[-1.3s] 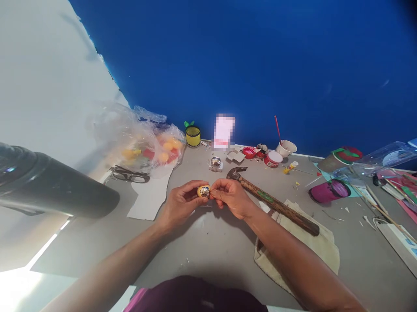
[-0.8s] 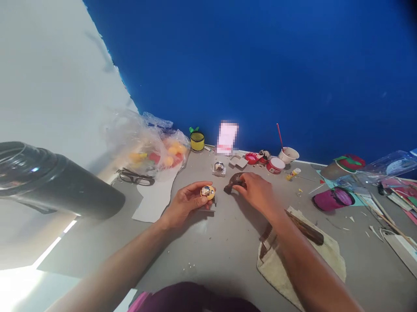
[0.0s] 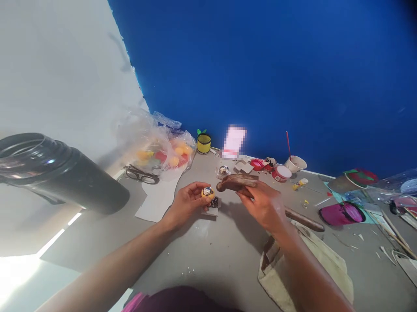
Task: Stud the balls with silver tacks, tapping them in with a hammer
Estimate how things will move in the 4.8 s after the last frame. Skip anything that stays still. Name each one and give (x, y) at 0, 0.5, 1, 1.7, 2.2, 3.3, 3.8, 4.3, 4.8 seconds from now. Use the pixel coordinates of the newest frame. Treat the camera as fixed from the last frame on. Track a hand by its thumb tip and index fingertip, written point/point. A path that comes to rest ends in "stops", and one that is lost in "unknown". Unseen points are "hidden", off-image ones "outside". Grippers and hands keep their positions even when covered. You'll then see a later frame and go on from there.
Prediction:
claw hammer with wooden handle: (267, 198) (264, 196) (266, 198) (279, 220) stops
right hand: (242, 191)/(240, 193) (239, 192)/(236, 190) (241, 190)/(243, 192) (240, 192)/(242, 194) (211, 204)/(213, 206) (215, 201)/(214, 204) (221, 192)/(222, 198) (226, 191)/(225, 195) (220, 198)/(218, 198)

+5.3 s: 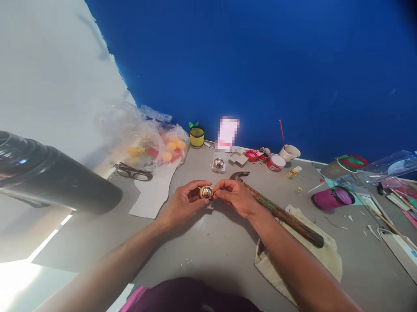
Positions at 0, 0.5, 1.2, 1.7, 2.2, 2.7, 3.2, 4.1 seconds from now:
yellow ball studded with silver tacks: (206, 192) (206, 193) (206, 188) (202, 186) (203, 187) (205, 191) (203, 185) (200, 185)
claw hammer with wooden handle: (272, 207) (272, 207) (273, 207) (275, 196) (260, 183) (256, 188) (281, 202) (275, 210)
left hand: (211, 201)/(212, 186) (211, 201)/(213, 187) (209, 197)/(211, 182) (207, 190)/(206, 181) (208, 193)/(207, 182) (210, 196)/(208, 183) (206, 190)/(204, 177) (204, 189)/(203, 179)
right hand: (213, 192)/(214, 194) (213, 193)/(214, 194) (237, 181)/(243, 184) (253, 189)/(252, 187) (239, 185)/(237, 184) (237, 186)/(235, 181) (251, 189)/(251, 183) (208, 196)/(208, 198)

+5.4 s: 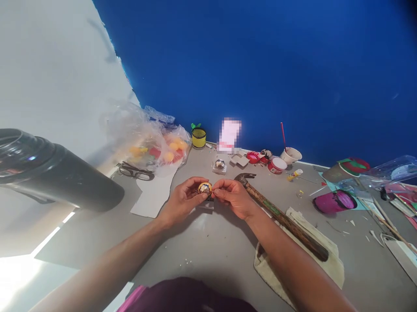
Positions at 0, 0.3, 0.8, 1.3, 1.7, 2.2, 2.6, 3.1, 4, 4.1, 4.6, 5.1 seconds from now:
yellow ball studded with silver tacks: (205, 188) (206, 188) (205, 189) (204, 190) (204, 186) (202, 185) (203, 188) (201, 184) stops
claw hammer with wooden handle: (276, 212) (276, 212) (276, 212) (276, 212) (275, 211) (259, 184) (254, 189) (283, 203) (274, 211) stops
left hand: (208, 194)/(208, 184) (208, 195)/(209, 184) (209, 195)/(209, 185) (208, 196)/(207, 186) (207, 192)/(207, 181) (208, 192)/(205, 183) (209, 193)/(205, 184) (207, 193)/(203, 181) stops
right hand: (213, 191)/(212, 191) (213, 191)/(213, 191) (211, 191)/(212, 192) (209, 192)/(212, 192) (246, 191)/(254, 188) (242, 184)/(245, 188) (236, 186)/(235, 185) (251, 184)/(253, 181) (203, 198)/(205, 199) (203, 197)/(205, 199) (209, 194)/(207, 195) (210, 189)/(207, 193)

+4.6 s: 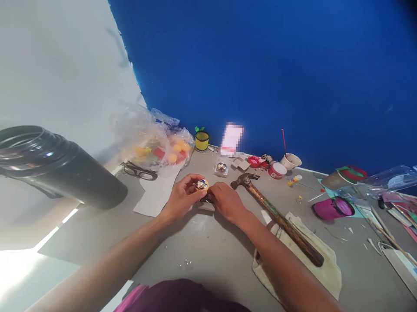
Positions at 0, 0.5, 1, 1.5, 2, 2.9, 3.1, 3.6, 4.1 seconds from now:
yellow ball studded with silver tacks: (202, 185) (202, 185) (198, 194) (200, 191) (204, 193) stops
left hand: (209, 192)/(204, 181) (208, 191)/(204, 181) (207, 195)/(206, 199) (207, 200)/(209, 188) (213, 199)/(214, 189) (212, 204)/(218, 196) (213, 205)/(217, 197) (212, 204)/(215, 198) (212, 199)/(212, 194)
right hand: (210, 196)/(208, 196) (212, 191)/(208, 195) (208, 192)/(210, 192) (213, 190)/(214, 189) (213, 195)/(214, 195) (212, 199)/(214, 198) stops

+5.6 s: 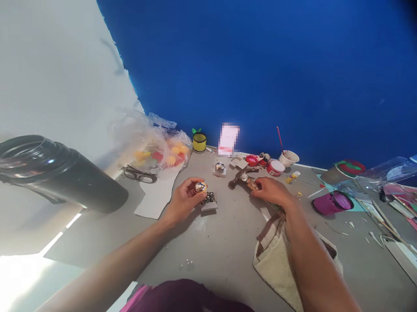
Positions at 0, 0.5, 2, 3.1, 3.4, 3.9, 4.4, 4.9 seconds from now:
yellow ball studded with silver tacks: (201, 187) (201, 189) (192, 185) (199, 177) (207, 186) (209, 195) (205, 197) (202, 197)
claw hammer with wooden handle: (278, 208) (252, 194) (275, 211) stops
left hand: (207, 193)/(204, 183) (209, 194)/(207, 185) (200, 188)/(197, 186) (211, 182)/(208, 182) (220, 192)/(217, 184) (213, 197)/(216, 188) (208, 200)/(210, 190) (203, 199)/(207, 188)
right hand: (255, 192)/(258, 192) (233, 193)/(237, 198) (250, 190)/(253, 192) (242, 178)/(239, 180) (215, 195)/(210, 191) (221, 192)/(217, 193) (216, 197)/(216, 195) (212, 199)/(210, 197)

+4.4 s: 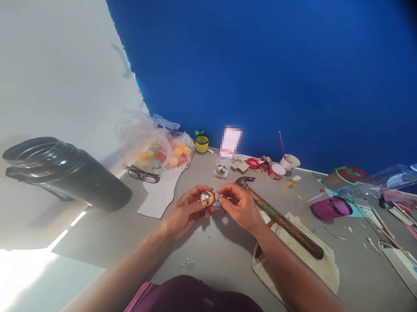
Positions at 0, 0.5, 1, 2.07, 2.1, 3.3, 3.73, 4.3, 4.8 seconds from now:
claw hammer with wooden handle: (274, 215) (274, 215) (274, 215) (274, 215) (274, 215) (274, 215) (274, 215) (283, 208) (268, 186)
right hand: (218, 199)/(217, 197) (213, 201)/(211, 199) (219, 197)/(219, 196) (218, 200)/(219, 200) (218, 200)/(219, 200) (215, 201)/(219, 203) (229, 190)/(231, 190) (254, 194)/(256, 193) (243, 194)/(241, 190)

